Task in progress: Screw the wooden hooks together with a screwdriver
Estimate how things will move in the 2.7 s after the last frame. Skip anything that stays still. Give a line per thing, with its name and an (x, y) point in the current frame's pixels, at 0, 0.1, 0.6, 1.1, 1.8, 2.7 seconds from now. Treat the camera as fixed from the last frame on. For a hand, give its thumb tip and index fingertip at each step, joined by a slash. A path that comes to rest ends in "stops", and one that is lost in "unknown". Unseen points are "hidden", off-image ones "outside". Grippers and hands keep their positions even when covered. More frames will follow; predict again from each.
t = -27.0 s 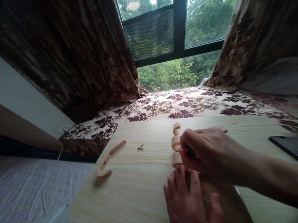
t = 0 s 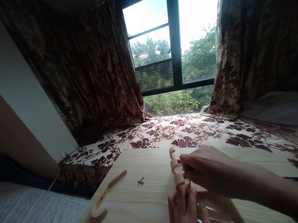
black-handled screwdriver: (189, 170) (189, 170) (189, 172) (189, 173) (189, 174) (190, 180)
left hand: (196, 204)/(192, 190) (197, 204)/(193, 190) (195, 205)/(193, 190) (196, 206)/(194, 190) (196, 206)/(194, 187) (195, 212)/(195, 189)
right hand: (189, 171)/(194, 177) (188, 169)/(193, 175) (192, 169)/(194, 174) (193, 173)/(191, 176) (191, 170)/(191, 174) (195, 183)/(192, 184)

